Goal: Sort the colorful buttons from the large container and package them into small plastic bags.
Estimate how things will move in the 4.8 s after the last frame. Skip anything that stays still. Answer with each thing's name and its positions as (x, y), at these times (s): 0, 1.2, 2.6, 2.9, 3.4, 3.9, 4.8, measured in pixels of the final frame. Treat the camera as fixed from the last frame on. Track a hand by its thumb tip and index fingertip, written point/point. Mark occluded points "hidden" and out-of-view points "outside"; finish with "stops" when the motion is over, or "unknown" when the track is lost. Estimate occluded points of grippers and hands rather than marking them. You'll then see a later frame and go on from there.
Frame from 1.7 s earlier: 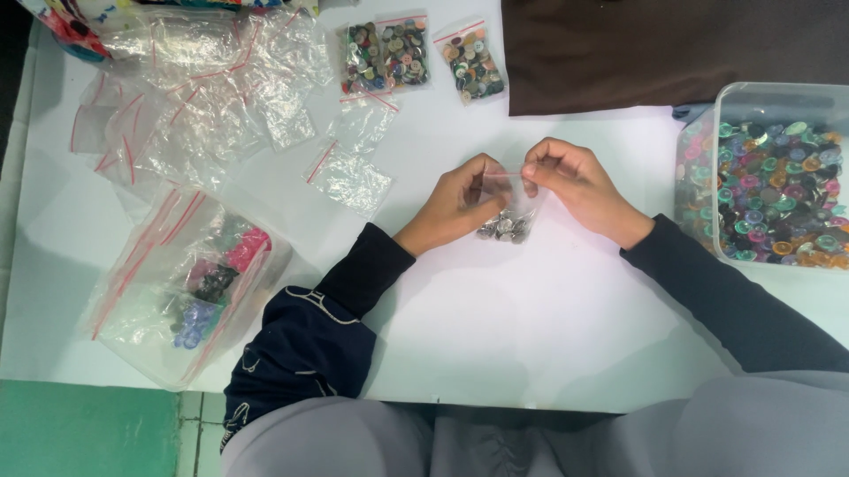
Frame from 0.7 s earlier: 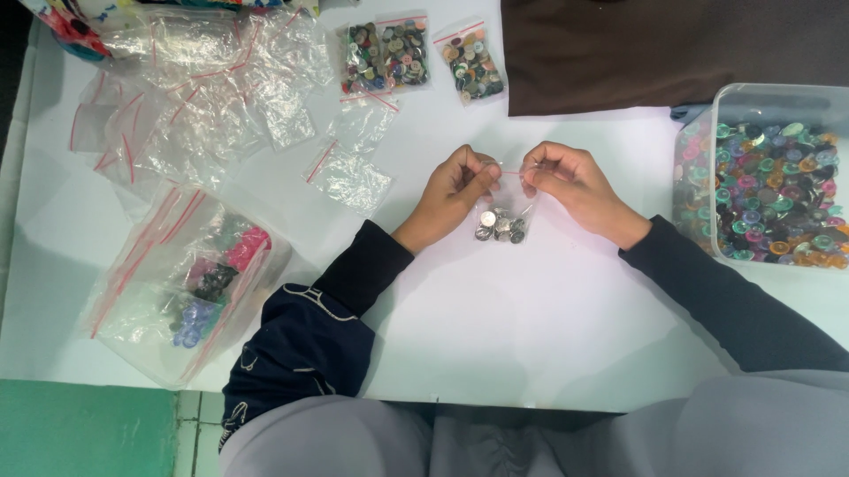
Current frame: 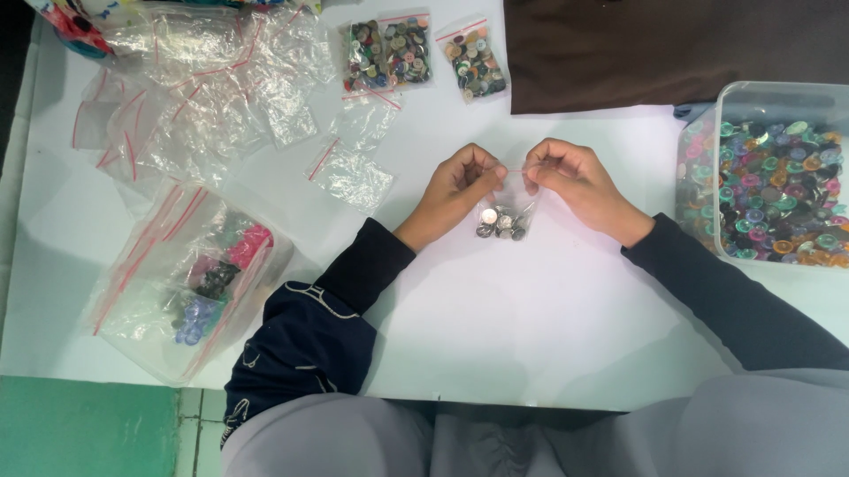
small zip bag of silver buttons: (505, 207) (508, 215) (505, 211) (503, 211) (380, 236) (179, 276) (183, 292)
left hand: (502, 172)/(495, 176) (511, 186)/(506, 184) (507, 184)/(507, 178) (500, 185)/(501, 183) (386, 234)/(386, 229) (61, 336)/(71, 348) (76, 314)/(90, 317)
right hand: (531, 171)/(526, 177) (517, 184)/(518, 181) (517, 186)/(513, 180) (512, 189)/(511, 183) (403, 224)/(401, 216) (89, 301)/(96, 298) (85, 285)/(40, 277)

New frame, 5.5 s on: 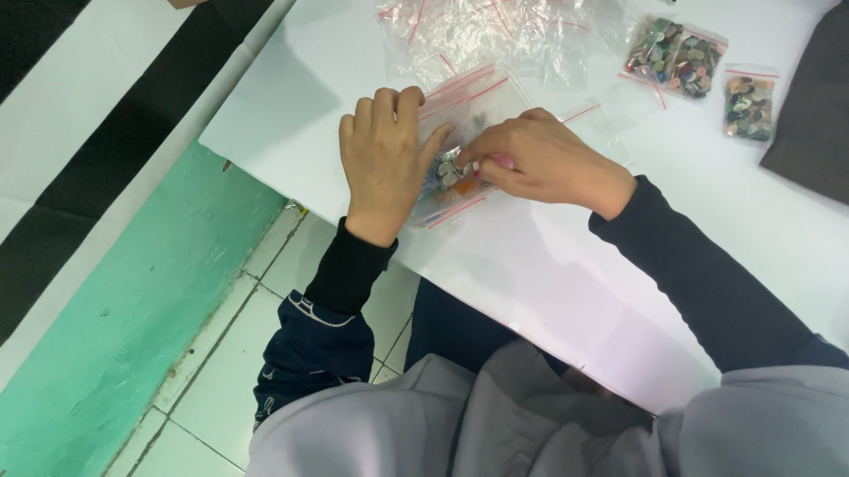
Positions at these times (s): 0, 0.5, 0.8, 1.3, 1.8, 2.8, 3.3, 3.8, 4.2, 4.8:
small zip bag of silver buttons: (454, 167) (460, 157) (474, 158) (468, 152) stops
left hand: (448, 124)/(414, 109) (471, 164)/(449, 162) (479, 165)/(459, 155) (601, 225)/(609, 211) (775, 285)/(785, 264) outside outside outside outside outside
right hand: (484, 158)/(463, 170) (466, 167)/(473, 179) (489, 182)/(493, 168) (636, 213)/(633, 194) (820, 296)/(823, 270) outside outside outside outside outside

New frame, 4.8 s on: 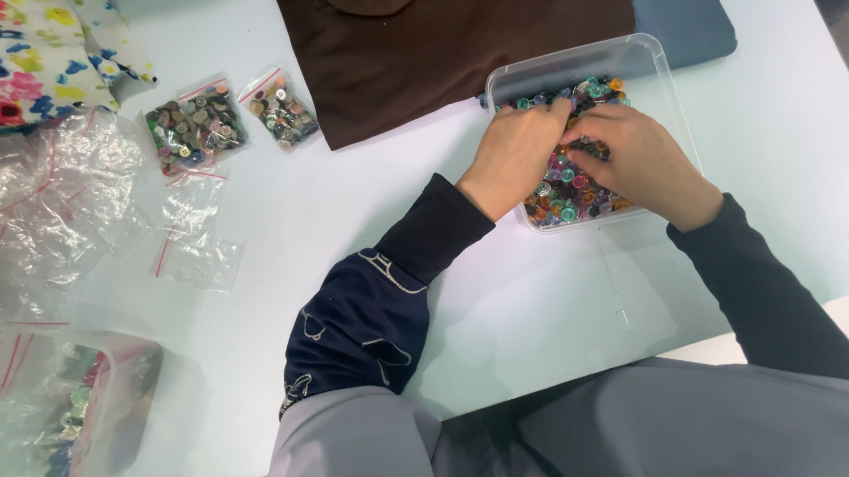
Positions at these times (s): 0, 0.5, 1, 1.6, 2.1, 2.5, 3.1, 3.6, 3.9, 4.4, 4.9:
orange button: hidden hidden hidden (486, 133) (391, 191) (393, 186) stops
orange button: hidden hidden hidden (546, 142) (398, 227) (423, 181) (430, 176) stops
left hand: (527, 142)/(556, 127) (524, 137)/(538, 149) (525, 136)/(550, 136) (489, 139)/(480, 129) (394, 200)/(387, 189) (395, 195)/(389, 185) (393, 192)/(386, 184) (395, 191)/(385, 183) (396, 189)/(382, 182) (398, 194)/(381, 178) (399, 192)/(386, 162)
right hand: (573, 155)/(562, 145) (582, 136)/(574, 128) (582, 144)/(570, 133) (545, 151)/(550, 137) (400, 235)/(387, 222) (425, 189)/(422, 179) (423, 183)/(433, 174) (422, 182)/(430, 170) (423, 180)/(429, 171) (420, 182)/(425, 168) (416, 194)/(415, 162)

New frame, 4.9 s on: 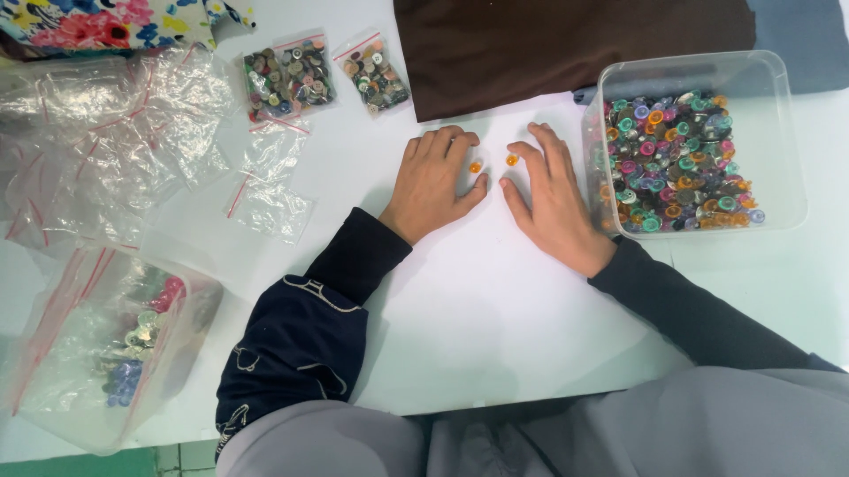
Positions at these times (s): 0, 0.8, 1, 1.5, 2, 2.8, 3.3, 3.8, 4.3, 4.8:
orange button: hidden hidden hidden hidden hidden hidden hidden hidden (604, 131) (399, 179)
orange button: hidden hidden hidden hidden hidden (713, 139) (698, 163) (695, 150) (693, 108) (447, 184)
left hand: (483, 176)/(477, 144) (617, 167)/(646, 138) (597, 160)/(613, 151) (600, 161)/(608, 164) (629, 158)/(637, 171) (617, 165)/(638, 143) (667, 173)/(691, 153) (667, 184)/(681, 150) (598, 137)/(608, 128) (401, 186)/(402, 172)
right hand: (505, 180)/(511, 148) (649, 183)/(652, 124) (649, 170)/(645, 139) (669, 150)/(657, 138) (709, 137)/(677, 111) (713, 146)/(693, 99) (697, 167)/(681, 99) (696, 158)/(671, 116) (671, 118)/(685, 103) (453, 194)/(435, 169)

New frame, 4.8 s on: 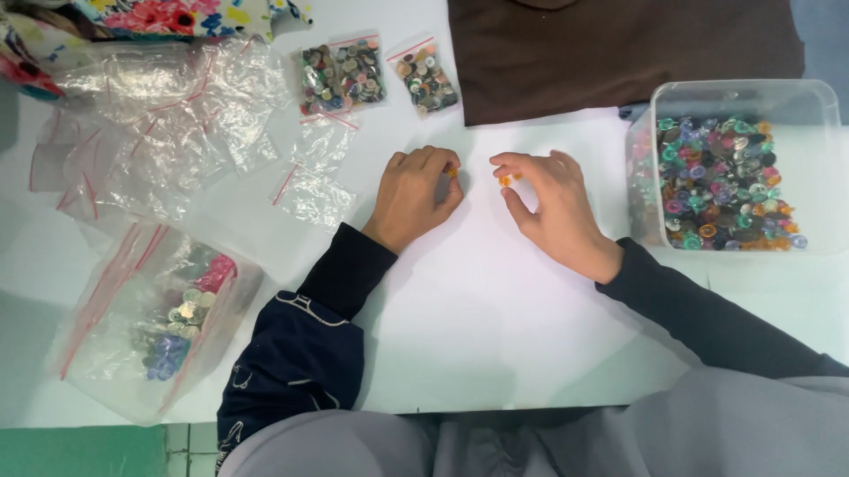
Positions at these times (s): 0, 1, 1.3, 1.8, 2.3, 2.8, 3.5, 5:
orange button: (504, 180) (487, 169) (482, 171) stops
left hand: (452, 180)/(456, 166) (444, 180)/(447, 166) (441, 178)/(445, 164) (444, 179)/(445, 164) (441, 179)/(445, 167) (442, 179)/(445, 167) (446, 180)/(449, 160) (649, 173)/(671, 186)
right hand: (507, 190)/(494, 164) (485, 175)/(479, 162) (478, 176)/(478, 166) (480, 177)/(480, 165) (479, 177)/(479, 165) (478, 178)/(476, 163) (486, 175)/(480, 157) (731, 184)/(713, 163)

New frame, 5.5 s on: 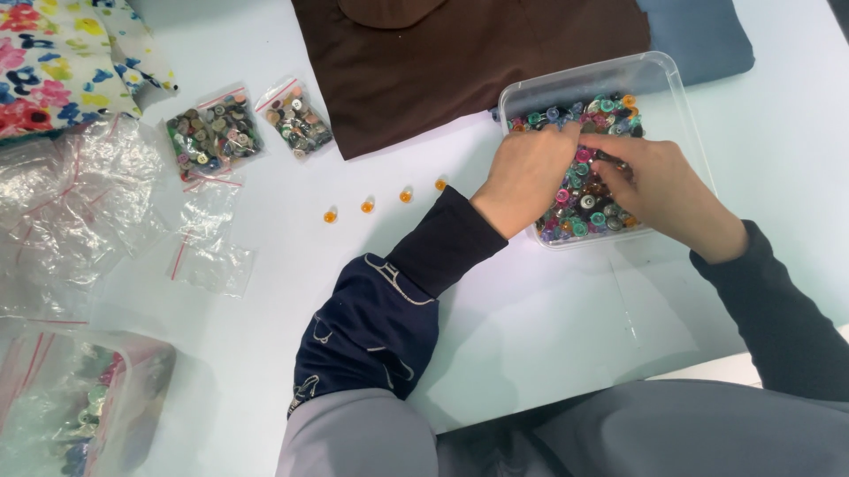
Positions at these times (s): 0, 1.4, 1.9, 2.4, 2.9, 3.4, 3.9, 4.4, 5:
orange button: hidden hidden (557, 148) (401, 198) hidden hidden hidden (401, 220) (401, 220)
orange button: hidden (617, 171) (543, 203) (453, 240) (439, 214) (442, 208) stops
left hand: (530, 167)/(566, 138) (546, 158)/(567, 150) (555, 156)/(563, 144) (410, 200)/(408, 196) (411, 226)/(411, 218) (408, 221)/(406, 211) (493, 205)/(493, 201) (524, 182)/(542, 188) (530, 177)/(548, 166)
right hand: (605, 167)/(574, 137) (615, 181)/(609, 174) (602, 163)/(595, 156) (456, 253)/(438, 232) (438, 217)/(436, 212) (441, 218)/(431, 207) (518, 234)/(512, 216) (617, 197)/(593, 181) (568, 193)/(564, 178)

